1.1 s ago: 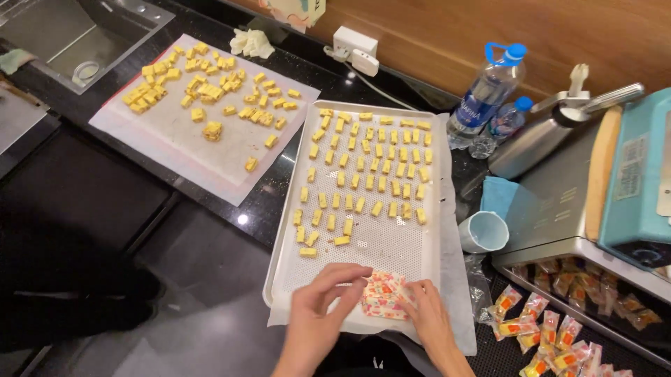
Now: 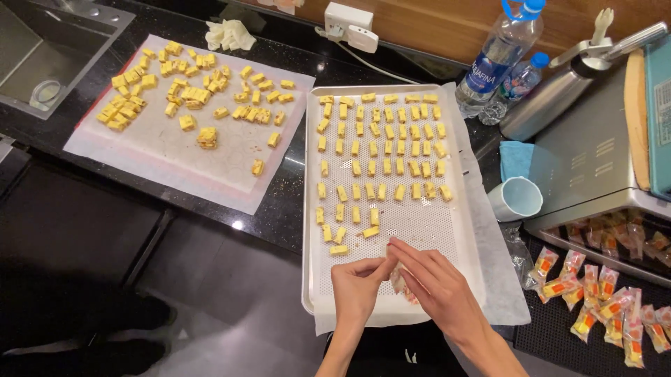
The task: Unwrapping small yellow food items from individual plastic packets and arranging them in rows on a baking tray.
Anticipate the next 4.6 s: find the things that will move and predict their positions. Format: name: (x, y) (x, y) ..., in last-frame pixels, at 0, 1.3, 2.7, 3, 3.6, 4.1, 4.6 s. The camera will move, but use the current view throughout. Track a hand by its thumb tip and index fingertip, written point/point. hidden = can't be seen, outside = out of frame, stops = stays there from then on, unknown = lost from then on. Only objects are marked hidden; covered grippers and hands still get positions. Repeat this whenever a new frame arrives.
small patterned plastic packet: (398, 279) (360, 298) (316, 262) (315, 264) (348, 256) (364, 267) (382, 266)
small yellow food bar: (370, 232) (370, 232) (370, 232) (370, 230) (371, 247) (386, 262) (402, 265)
left hand: (397, 257)/(398, 260) (369, 280)/(375, 291) (315, 262)/(316, 258) (315, 261)/(318, 259) (348, 254)/(354, 256) (363, 264)/(368, 264) (377, 264)/(381, 267)
right hand: (403, 274)/(392, 248) (370, 295)/(358, 255) (375, 241)/(365, 222) (385, 240)/(365, 221) (373, 254)/(372, 224) (388, 272)/(378, 234) (404, 279)/(395, 239)

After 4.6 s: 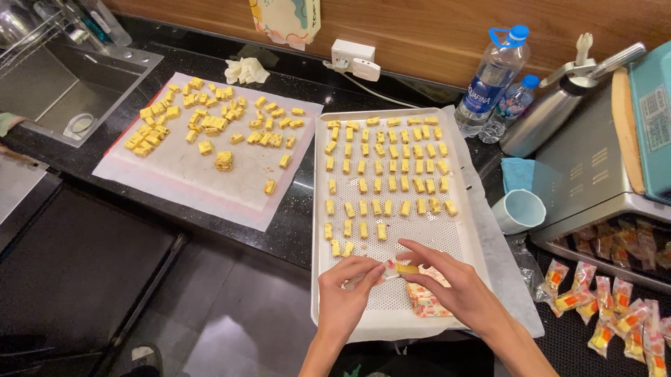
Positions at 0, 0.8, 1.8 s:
left hand: (383, 269)/(387, 272) (387, 273)/(390, 279) (394, 275)/(397, 280)

